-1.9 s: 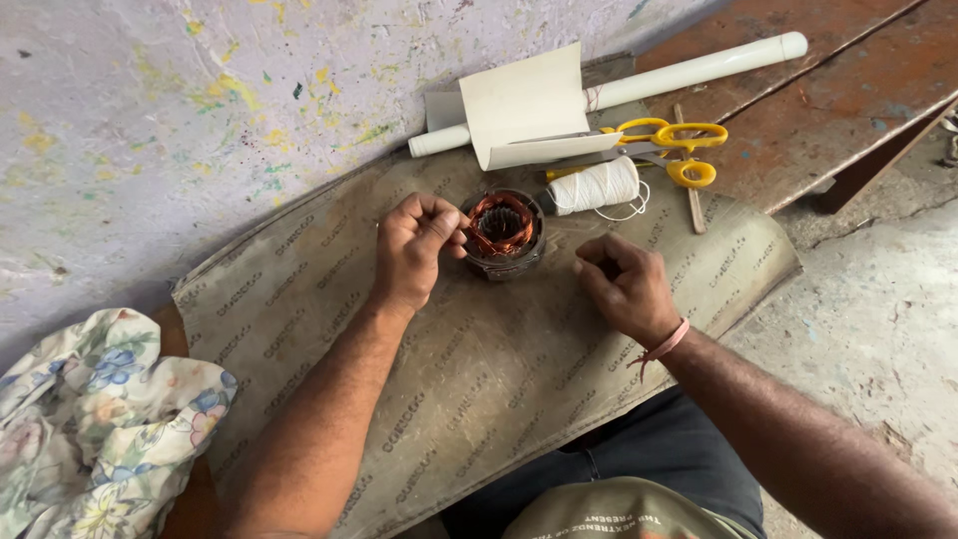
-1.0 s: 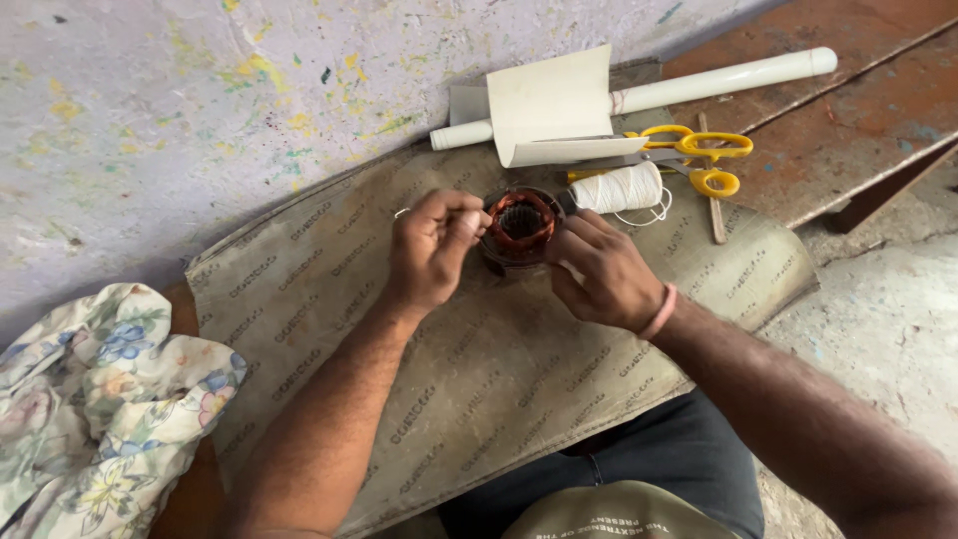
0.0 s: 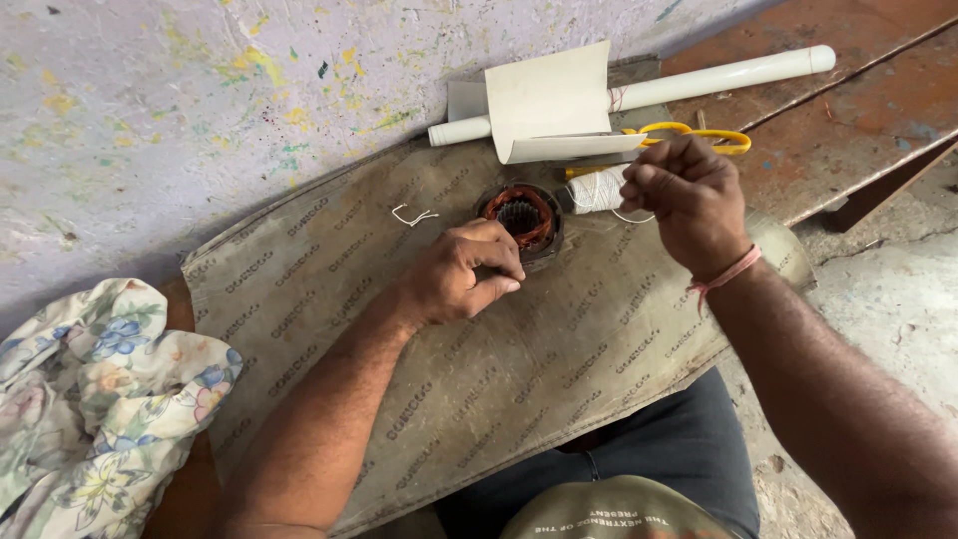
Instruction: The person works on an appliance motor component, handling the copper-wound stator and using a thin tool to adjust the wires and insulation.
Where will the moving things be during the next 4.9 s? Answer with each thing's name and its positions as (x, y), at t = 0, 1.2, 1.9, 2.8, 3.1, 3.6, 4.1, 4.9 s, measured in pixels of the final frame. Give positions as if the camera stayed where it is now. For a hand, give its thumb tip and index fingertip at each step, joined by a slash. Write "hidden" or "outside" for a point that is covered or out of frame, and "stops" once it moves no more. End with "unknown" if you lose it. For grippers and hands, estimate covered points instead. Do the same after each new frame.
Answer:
left hand: (513, 288)/(513, 283) (476, 310)/(492, 289) (514, 259)/(511, 242) (513, 215)/(514, 219) (502, 207)/(507, 207) (488, 208)/(503, 197) (492, 211)/(506, 205) (482, 247)/(493, 188)
right hand: (646, 171)/(650, 164) (558, 232)/(558, 228) (572, 279)/(575, 280) (640, 231)/(655, 216) (545, 269)/(555, 249) (531, 253)/(544, 230) (530, 253)/(545, 245) (521, 249)/(533, 238)

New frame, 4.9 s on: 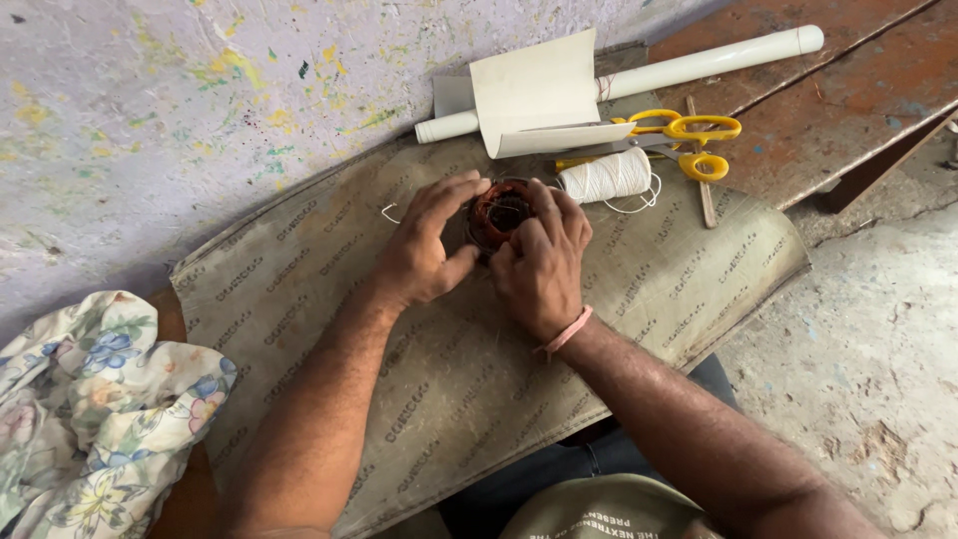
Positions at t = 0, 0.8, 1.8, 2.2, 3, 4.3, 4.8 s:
left hand: (470, 246)/(478, 187) (528, 272)/(492, 229) (484, 222)/(490, 211) (479, 223)/(476, 207) (525, 228)/(508, 217) (476, 220)/(489, 193) (501, 245)/(509, 200)
right hand: (509, 247)/(520, 236) (564, 262)/(576, 240) (541, 221)/(545, 214) (561, 234)/(565, 225) (585, 230)/(579, 220) (598, 242)/(600, 231) (537, 218)/(543, 215)

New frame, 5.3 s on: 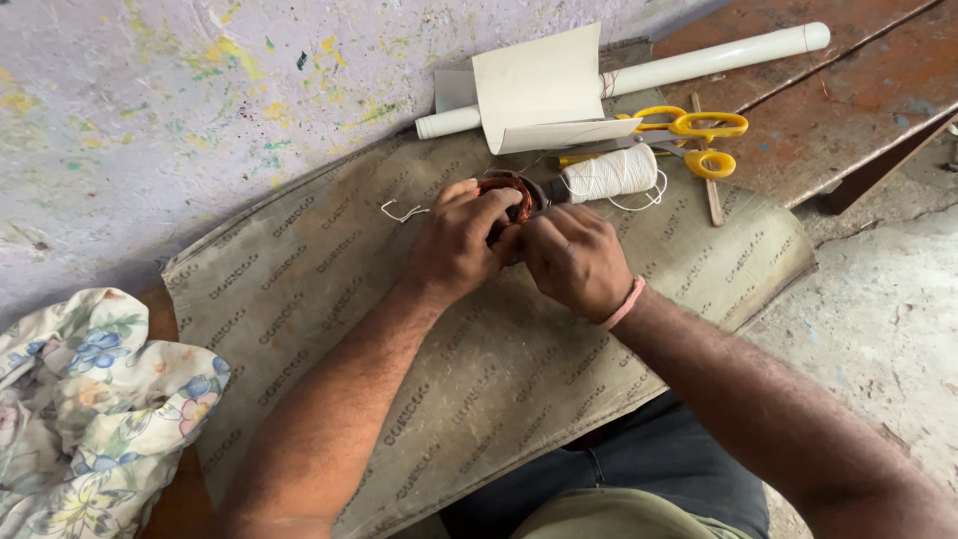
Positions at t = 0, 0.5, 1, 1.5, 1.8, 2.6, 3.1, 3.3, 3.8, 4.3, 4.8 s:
left hand: (523, 227)/(518, 195) (526, 258)/(513, 209) (520, 235)/(511, 229) (516, 229)/(514, 189) (520, 240)/(514, 174) (450, 188)/(434, 130) (515, 219)/(517, 148) (508, 213)/(498, 144) (492, 217)/(497, 164) (490, 225)/(490, 169) (488, 210)/(487, 197)
right hand: (534, 232)/(541, 239) (542, 225)/(534, 218) (533, 230)/(533, 221) (549, 226)/(541, 203) (538, 229)/(526, 210) (613, 229)/(607, 189) (590, 236)/(581, 207) (589, 237)/(580, 209) (588, 231)/(587, 208) (513, 265)/(497, 218) (533, 264)/(544, 255)

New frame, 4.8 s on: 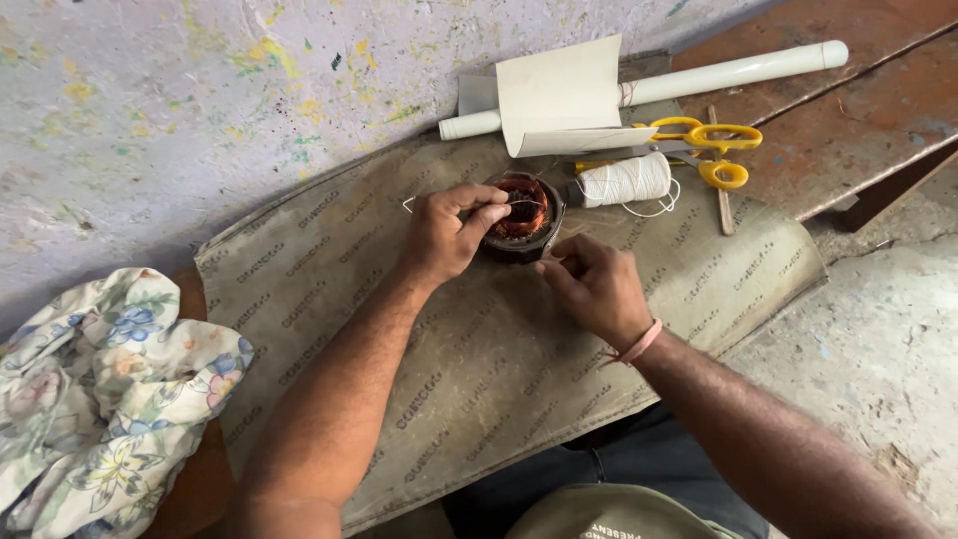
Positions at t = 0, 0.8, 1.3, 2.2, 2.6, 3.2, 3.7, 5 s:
thin wooden stick: (718, 169) (718, 169) (718, 169) (715, 171) (726, 169) (709, 171) (678, 174) (647, 207)
left hand: (506, 211)/(506, 199) (530, 236)/(529, 176) (533, 235)/(524, 176) (546, 253)/(531, 160) (533, 261)/(532, 161) (529, 258)/(521, 152) (529, 229)/(531, 201) (482, 237)/(512, 181)
right hand: (548, 265)/(558, 258) (580, 200)/(590, 184) (548, 200)/(546, 195) (708, 153)/(700, 136) (743, 154)/(767, 156) (869, 131)/(867, 118) (706, 165)/(724, 146) (578, 235)/(567, 227)

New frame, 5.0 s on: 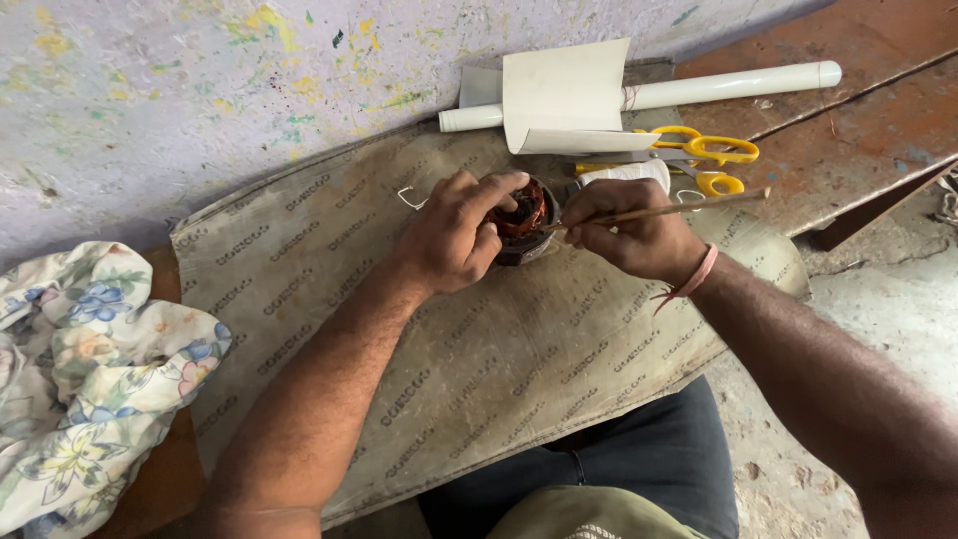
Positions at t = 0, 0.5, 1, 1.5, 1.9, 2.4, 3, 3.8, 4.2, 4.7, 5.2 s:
thin wooden stick: (653, 211) (654, 185) (629, 163) (652, 157) (671, 152) stops
left hand: (483, 231)/(519, 175) (486, 235)/(524, 185) (501, 227)/(528, 185) (495, 222)/(507, 163) (513, 241)/(507, 212) (512, 235)/(506, 226) (519, 236)/(517, 226) (484, 186)/(477, 153) (502, 192)/(465, 144) (479, 186)/(485, 172) (493, 206)/(502, 196)
right hand: (581, 235)/(570, 225) (590, 199)/(582, 198) (579, 195)/(563, 197) (670, 137)/(685, 112) (556, 232)/(557, 226) (548, 241)/(527, 221) (554, 235)/(533, 218) (542, 290)/(560, 233) (572, 241)/(563, 178) (595, 228)/(587, 198) (557, 235)/(560, 227)

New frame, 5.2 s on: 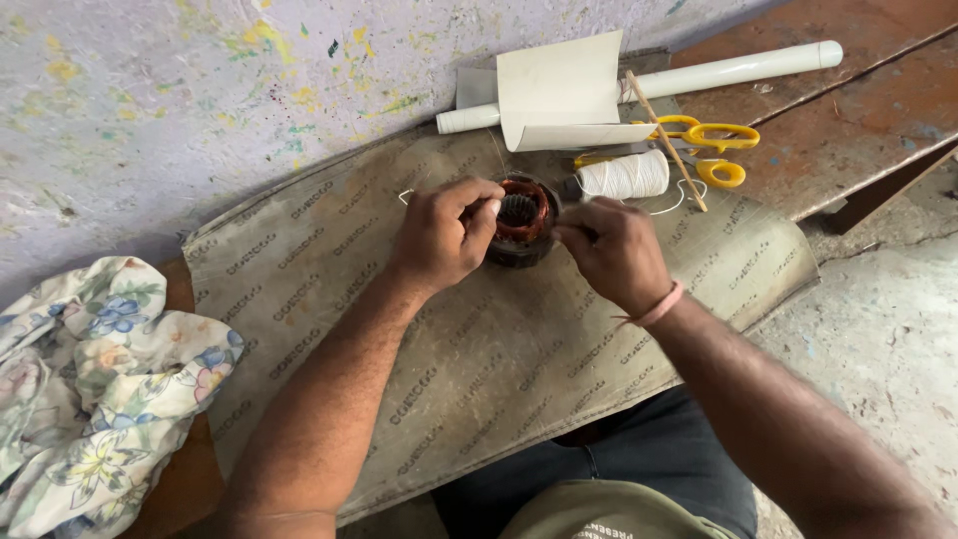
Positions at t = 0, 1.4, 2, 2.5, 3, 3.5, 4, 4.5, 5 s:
left hand: (491, 203)/(499, 193) (495, 235)/(507, 227) (489, 229)/(505, 224) (491, 230)/(505, 223) (540, 249)/(524, 217) (542, 237)/(524, 230) (497, 290)/(512, 209) (516, 272)/(504, 228) (532, 270)/(511, 222)
right hand: (557, 229)/(560, 221) (558, 267)/(546, 239) (555, 242)/(550, 235) (561, 221)/(560, 224) (577, 212)/(574, 212) (604, 241)/(608, 214) (604, 244)/(605, 222) (604, 244)/(608, 222) (577, 255)/(585, 228)

